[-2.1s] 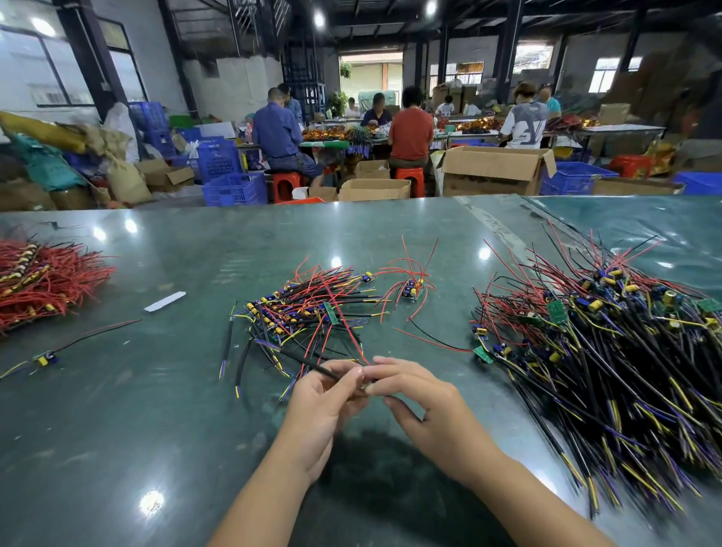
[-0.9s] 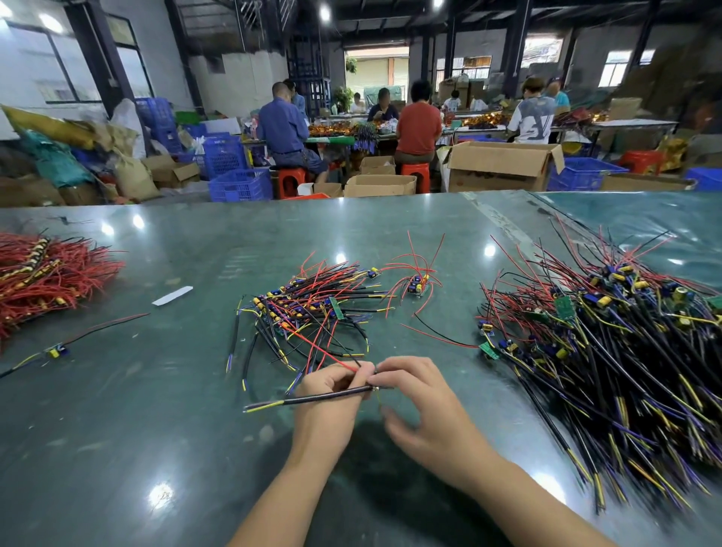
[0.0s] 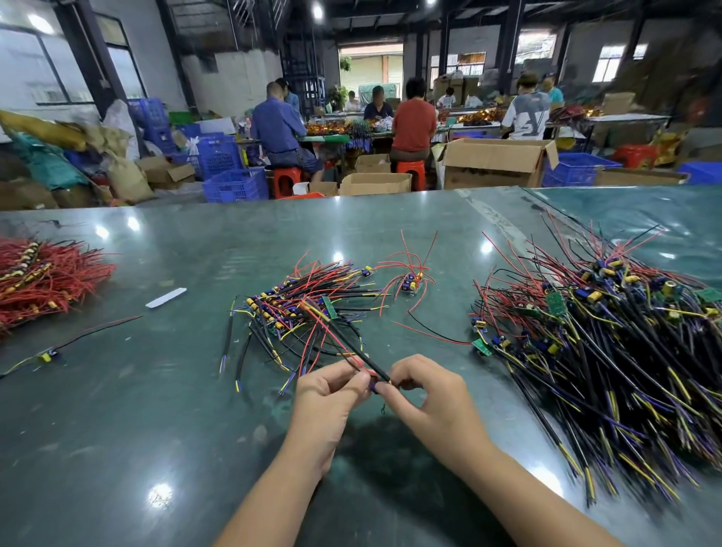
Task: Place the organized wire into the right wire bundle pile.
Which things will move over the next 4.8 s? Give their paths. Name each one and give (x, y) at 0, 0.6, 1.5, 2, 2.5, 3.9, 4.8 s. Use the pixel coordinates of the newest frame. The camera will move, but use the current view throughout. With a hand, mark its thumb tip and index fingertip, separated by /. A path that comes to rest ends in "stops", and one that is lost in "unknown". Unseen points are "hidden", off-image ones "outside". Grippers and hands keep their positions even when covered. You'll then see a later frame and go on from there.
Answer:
black-sleeved wire with small circuit board: (375, 383) (375, 375) (361, 368) (370, 371) (361, 371) (348, 372) hidden
left hand: (367, 376)/(379, 369) (364, 358)/(382, 363) (269, 337)/(291, 334) (359, 364)/(372, 351) (384, 377)/(376, 361) (366, 369)/(360, 351) (348, 339)/(363, 335)
right hand: (379, 386)/(392, 391) (392, 367)/(390, 378) (397, 364)/(394, 372) (397, 367)/(398, 363) (400, 358)/(398, 365) (391, 390)/(380, 377) (454, 393)/(442, 375)

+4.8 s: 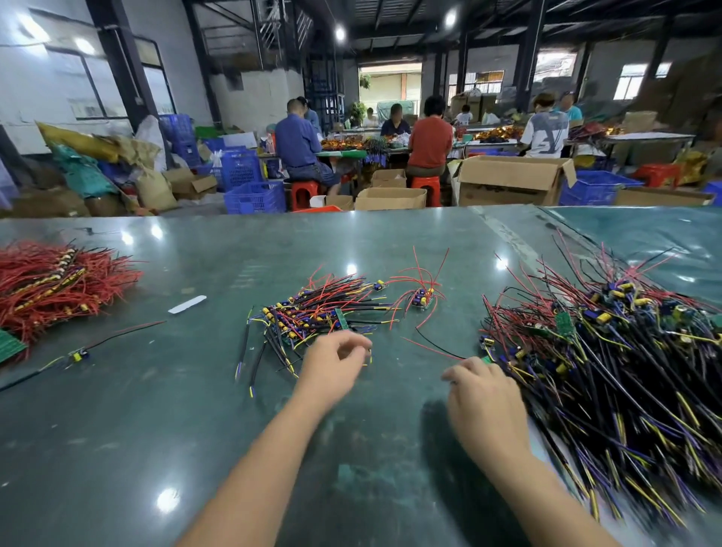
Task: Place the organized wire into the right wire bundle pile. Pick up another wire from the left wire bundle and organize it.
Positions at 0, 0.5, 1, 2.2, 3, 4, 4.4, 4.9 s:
black-sleeved wire with small circuit board: (498, 359) (503, 356) (492, 363) (400, 380) (398, 370) (406, 398) (444, 360) (393, 404)
black-sleeved wire with small circuit board: (492, 350) (496, 345) (486, 351) (393, 378) (384, 374) (384, 388) (344, 354) (318, 354)
left hand: (358, 351)/(373, 348) (339, 324)/(323, 304) (336, 329)/(320, 299) (392, 383)/(398, 370) (384, 381)/(392, 364) (387, 399)/(398, 384) (346, 362)/(346, 348) (385, 387)/(393, 384)
right hand: (461, 409)/(449, 391) (509, 378)/(492, 362) (500, 356)/(491, 347) (404, 378)/(388, 380) (404, 382)/(403, 371) (403, 394)/(392, 386) (443, 358)/(444, 358) (397, 397)/(395, 388)

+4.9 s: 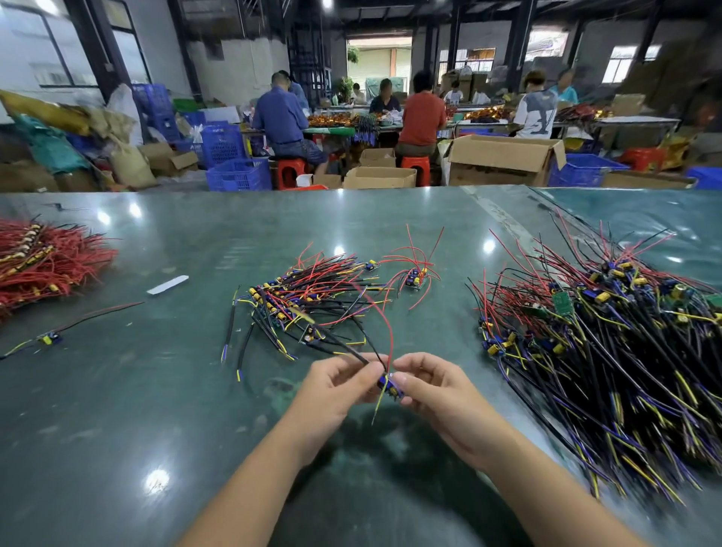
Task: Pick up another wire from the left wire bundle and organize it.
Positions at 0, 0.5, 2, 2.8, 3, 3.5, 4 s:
black-sleeved wire with small circuit board: (390, 386) (387, 388) (373, 384) (364, 364) (366, 355) (375, 360) (354, 363)
left hand: (380, 368)/(389, 365) (378, 383)/(383, 370) (277, 329)/(284, 327) (361, 362)/(366, 353) (358, 354)/(366, 345) (376, 364)/(384, 349) (367, 376)/(367, 354)
right hand: (392, 378)/(390, 369) (387, 370)/(382, 386) (375, 394)/(414, 400) (392, 373)/(388, 371) (402, 364)/(400, 360) (410, 357)/(410, 355) (401, 363)/(400, 365)

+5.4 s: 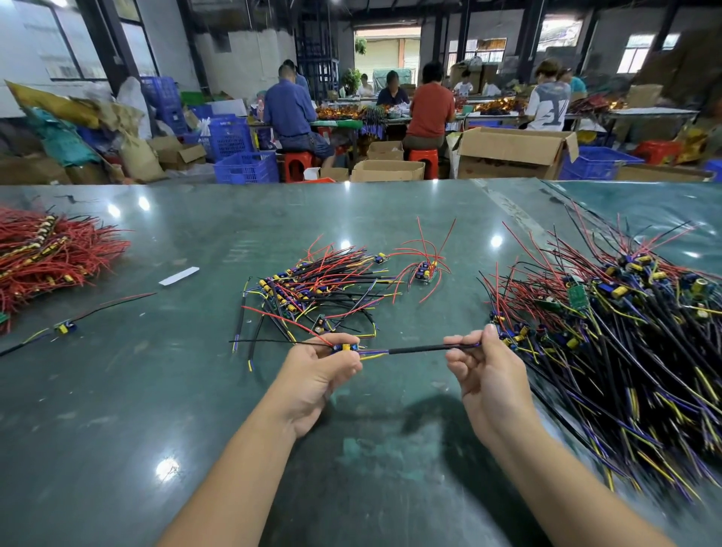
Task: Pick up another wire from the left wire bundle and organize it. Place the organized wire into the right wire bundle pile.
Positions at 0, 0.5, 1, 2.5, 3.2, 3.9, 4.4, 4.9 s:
black-sleeved wire with small circuit board: (346, 350) (358, 359) (371, 362) hidden hidden hidden hidden hidden
black-sleeved wire with small circuit board: (323, 326) (323, 326) (323, 326) (316, 329) (396, 377) (392, 386) (387, 382) (384, 368)
left hand: (357, 358)/(358, 344) (371, 369)/(373, 351) (360, 337)/(383, 349) (318, 333)/(317, 303) (397, 361)/(403, 363) (383, 372)/(381, 347) (361, 347)/(375, 336) (383, 346)/(392, 352)
right hand: (486, 325)/(466, 342) (459, 330)/(492, 294) (400, 369)/(405, 377) (414, 373)/(405, 371) (404, 361)/(400, 369) (393, 370)/(408, 389) (397, 369)/(405, 380) (402, 366)/(412, 374)

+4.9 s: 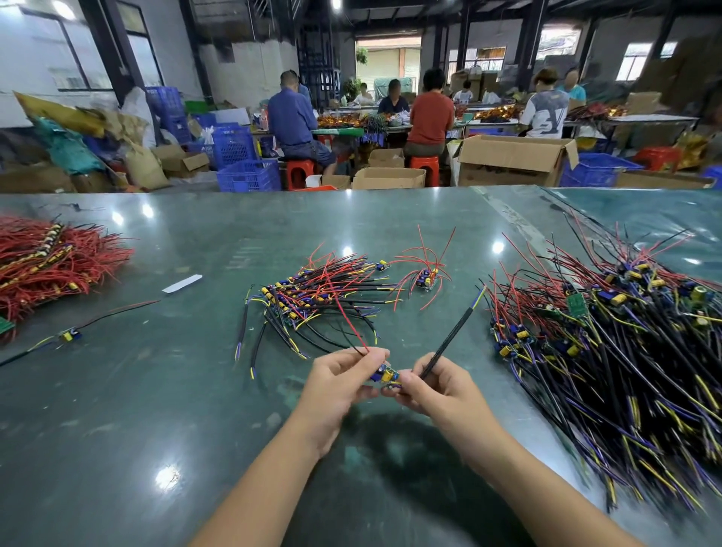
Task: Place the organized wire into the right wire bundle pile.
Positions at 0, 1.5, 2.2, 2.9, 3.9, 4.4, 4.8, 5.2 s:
black-sleeved wire with small circuit board: (384, 376) (377, 366) (339, 342) (372, 352) (332, 402) (345, 379) (358, 365) (345, 369)
left hand: (383, 353)/(392, 359) (393, 378)/(390, 372) (351, 337)/(350, 338) (378, 347)/(387, 337) (251, 331)/(266, 327) (250, 317)/(278, 314) (322, 322)/(349, 330) (325, 335)/(342, 337)
right hand: (402, 374)/(412, 382) (402, 382)/(410, 382) (485, 337)/(455, 347) (397, 377)/(397, 378) (362, 419)/(364, 424) (371, 397)/(371, 402) (377, 387)/(381, 395) (370, 390)/(372, 399)

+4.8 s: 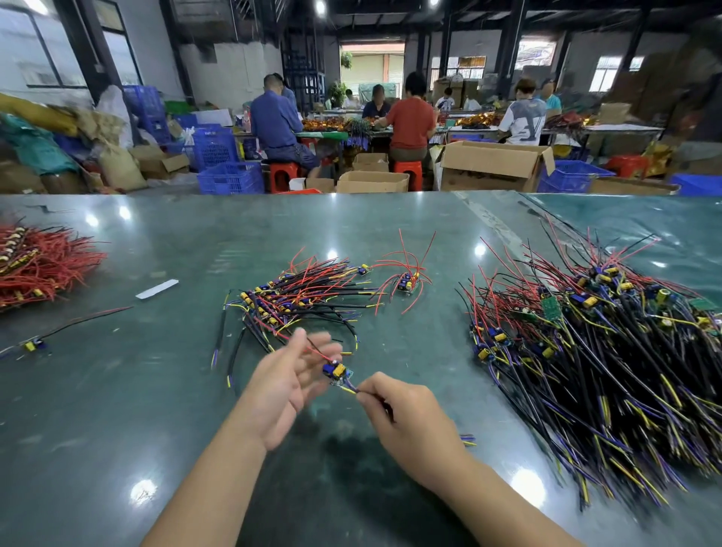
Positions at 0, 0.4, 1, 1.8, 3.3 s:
small bundle of red and black wires: (297, 300) (297, 300) (297, 300) (287, 302) (276, 328)
left hand: (302, 329)/(329, 336) (305, 342)/(321, 343) (295, 329)/(307, 312) (254, 288)/(247, 304) (297, 359)/(288, 324)
right hand: (357, 394)/(360, 401) (349, 397)/(351, 406) (461, 355)/(458, 335) (425, 372)/(413, 366) (433, 370)/(415, 363)

